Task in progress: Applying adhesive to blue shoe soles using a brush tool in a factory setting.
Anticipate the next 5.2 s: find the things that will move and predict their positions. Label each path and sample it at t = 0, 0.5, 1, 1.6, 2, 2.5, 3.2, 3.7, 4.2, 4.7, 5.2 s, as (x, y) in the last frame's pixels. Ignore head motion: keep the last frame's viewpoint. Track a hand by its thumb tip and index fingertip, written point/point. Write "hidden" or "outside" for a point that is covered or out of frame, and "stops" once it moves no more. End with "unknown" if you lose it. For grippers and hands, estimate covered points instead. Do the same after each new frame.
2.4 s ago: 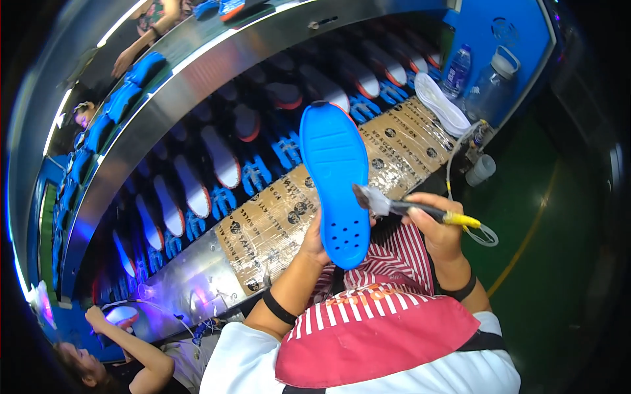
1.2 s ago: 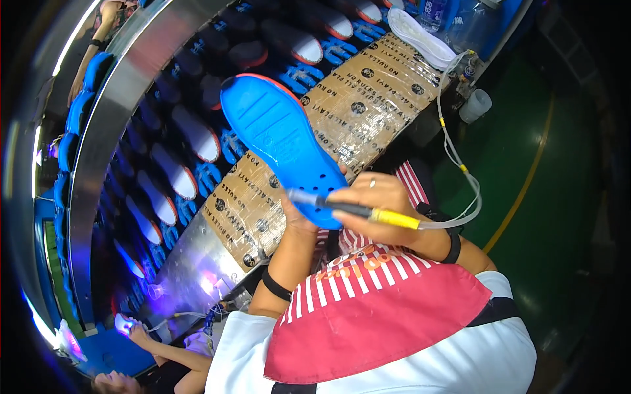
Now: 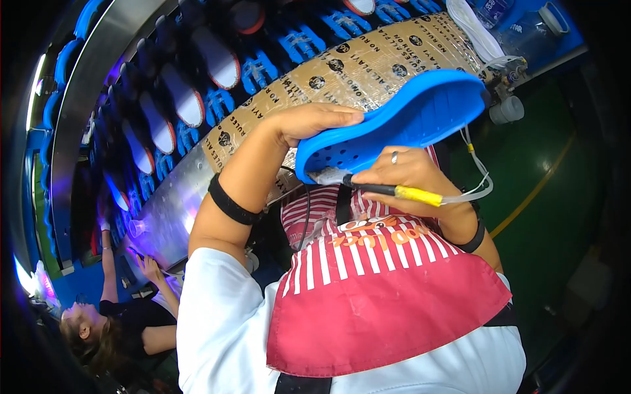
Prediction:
blue shoe sole with orange trim: (392, 128) (362, 148) (343, 139) (288, 115) (307, 122) (341, 99) (318, 83) (296, 74) (277, 67) (281, 63) (360, 103)
black and yellow glue brush: (375, 187) (379, 201) (379, 183) (411, 151) (405, 142) (346, 116) (353, 137) (349, 175) (353, 187) (372, 186) (377, 191)
left hand: (357, 114)/(370, 120) (345, 127)/(348, 137) (312, 122)/(324, 132) (253, 119)/(301, 102) (270, 132)/(319, 116) (298, 123)/(340, 104) (274, 116)/(333, 85) (255, 111)/(314, 69) (236, 110)/(294, 65) (227, 108)/(303, 61) (294, 83)/(329, 83)
right hand: (368, 199)/(362, 180) (371, 206)/(362, 194) (376, 192)/(370, 178) (403, 161)/(401, 141) (397, 148)/(392, 131) (346, 107)/(349, 92) (338, 146)/(340, 124) (339, 187)/(332, 161) (341, 200)/(336, 172) (361, 205)/(350, 183) (363, 207)/(354, 188)

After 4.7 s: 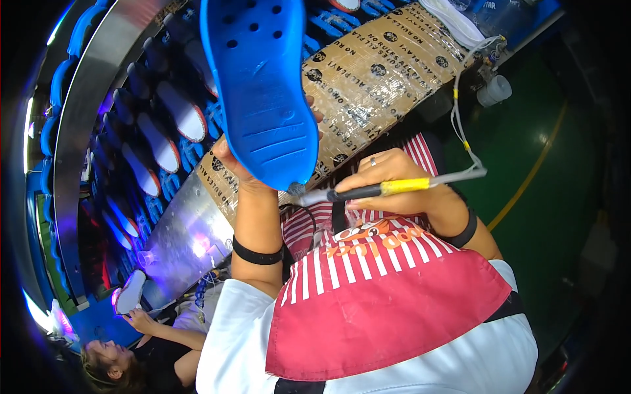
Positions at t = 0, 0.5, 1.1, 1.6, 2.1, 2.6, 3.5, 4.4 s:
blue shoe sole with orange trim: (261, 89) (343, 113) (335, 150) (338, 145) (344, 141) (308, 137) hidden outside
black and yellow glue brush: (361, 192) (366, 197) (362, 209) (361, 174) (372, 163) (362, 168) (424, 142) (425, 149)
blue shoe sole with orange trim: hidden hidden hidden hidden hidden hidden (84, 19) outside
left hand: (218, 140)/(282, 83) (277, 104)/(311, 97) (309, 116)/(327, 134) (298, 129)/(325, 131) (302, 138)/(332, 139) (267, 142)/(306, 133) unknown
right hand: (353, 211)/(340, 192) (355, 212)/(344, 197) (357, 215)/(347, 203) (354, 186)/(349, 171) (363, 170)/(361, 159) (356, 175)/(353, 157) (415, 146)/(414, 133) (417, 152)/(415, 140)

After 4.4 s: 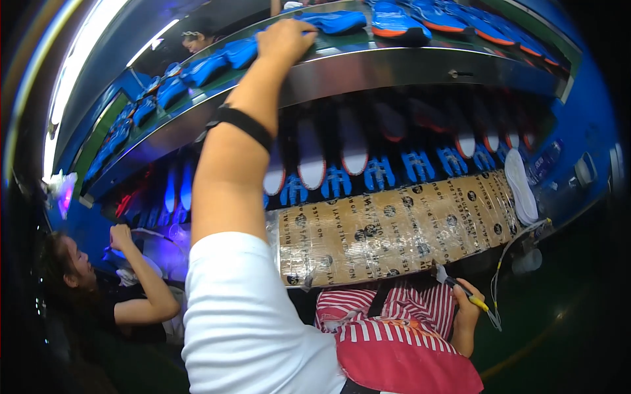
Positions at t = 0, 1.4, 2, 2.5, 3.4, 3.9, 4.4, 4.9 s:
blue shoe sole with orange trim: (237, 52) (237, 52) (312, 34) (356, 87) (407, 238) (409, 246) (393, 231) (374, 217)
black and yellow glue brush: (461, 289) (460, 294) (460, 293) (461, 295) (458, 278) (459, 273) (426, 283) (402, 304)
blue shoe sole with orange trim: (330, 22) (393, 9) (394, 14) (394, 14) hidden hidden hidden hidden
left hand: (312, 36)/(307, 30) (403, 12)/outside (291, 6)/(297, 16) (332, 89)/(393, 84) (388, 246)/(418, 252) (394, 261)/(420, 264) (383, 253)/(410, 249) (369, 244)/(404, 232)
right hand: (455, 288)/(458, 280) (453, 294)/(456, 286) (453, 293)/(457, 285) (457, 296)/(459, 287) (454, 278)/(453, 262) (447, 268)/(456, 257) (415, 284)/(423, 271) (393, 303)/(399, 289)

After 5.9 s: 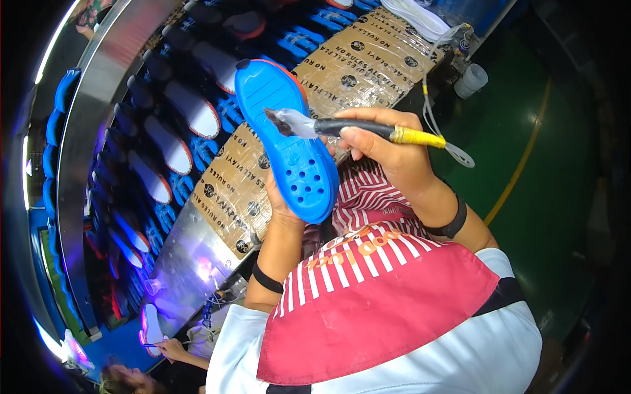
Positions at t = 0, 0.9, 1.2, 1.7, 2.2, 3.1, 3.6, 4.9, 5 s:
blue shoe sole with orange trim: (286, 140) (313, 131) (301, 145) (293, 141) (268, 157) (278, 160) (276, 159) (269, 159) (268, 160)
black and yellow glue brush: (355, 128) (316, 172) (320, 120) (332, 109) (299, 136) (287, 137) (288, 141) (291, 149) (290, 150)
left hand: (269, 155)/(302, 130) (289, 155)/(315, 150) (284, 156)/(309, 146) (263, 156)/(300, 141) (254, 165)/(237, 162) (270, 173)/(261, 135) (242, 159)/(209, 151) (189, 152)/(178, 140) (190, 152)/(178, 141)
right hand: (345, 136)/(336, 118) (304, 184)/(300, 158) (298, 138)/(300, 100) (318, 121)/(316, 99) (287, 146)/(284, 132) (280, 144)/(279, 132) (284, 149)/(281, 136) (286, 156)/(282, 144) (286, 156)/(283, 144)

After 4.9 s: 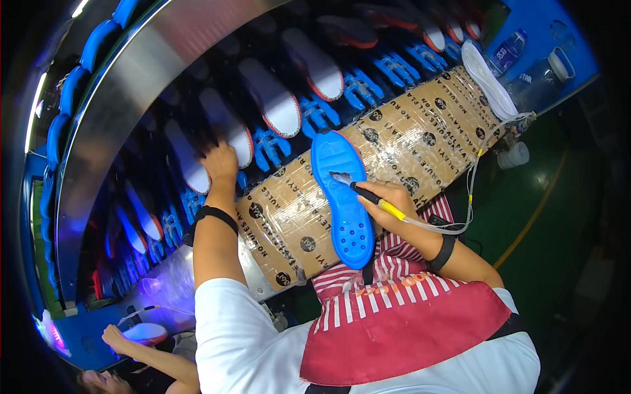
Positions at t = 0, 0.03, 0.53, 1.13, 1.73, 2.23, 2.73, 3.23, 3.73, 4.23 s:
black and yellow glue brush: (368, 194) (367, 194) (367, 204) (375, 208) (389, 191) (391, 190) (383, 198) (379, 200) (388, 197) (403, 208)
left hand: (227, 149)/(217, 132) (228, 149)/(217, 132) (241, 153)/(217, 138) (299, 243)/(296, 228) (327, 240)/(332, 217) (331, 247)/(324, 220) (344, 295)/(333, 267) (315, 281)/(310, 265) (324, 219)/(347, 210) (331, 213)/(362, 199)
right hand: (362, 200)/(360, 186) (362, 200)/(360, 186) (362, 207)/(360, 193) (369, 218)/(368, 201) (384, 200)/(379, 185) (389, 194)/(382, 182) (377, 205)/(371, 194) (373, 209)/(368, 197) (380, 207)/(376, 193) (396, 216)/(391, 201)

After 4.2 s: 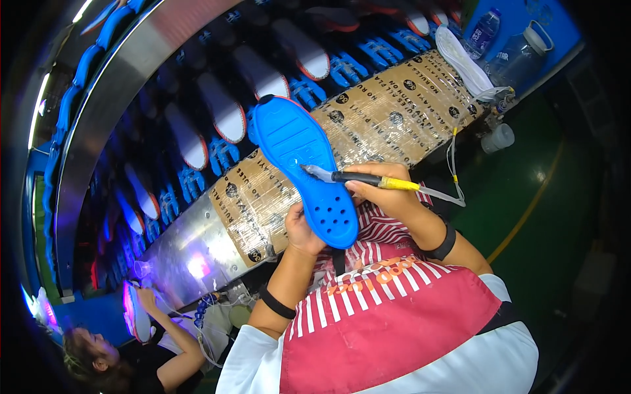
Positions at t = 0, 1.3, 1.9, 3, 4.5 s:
blue shoe sole with orange trim: (304, 169) (286, 171) (258, 172) (339, 197) (279, 180)
black and yellow glue brush: (359, 178) (344, 226) (347, 233) (340, 243) (378, 172)
left hand: (295, 193)/(326, 180) (288, 195)/(317, 176) (254, 195)/(297, 165) (320, 189)/(325, 202) (262, 194)/(296, 179)
right hand: (350, 186)/(345, 172) (336, 232)/(333, 218) (337, 247)/(330, 231) (338, 254)/(329, 243) (372, 181)/(364, 163)

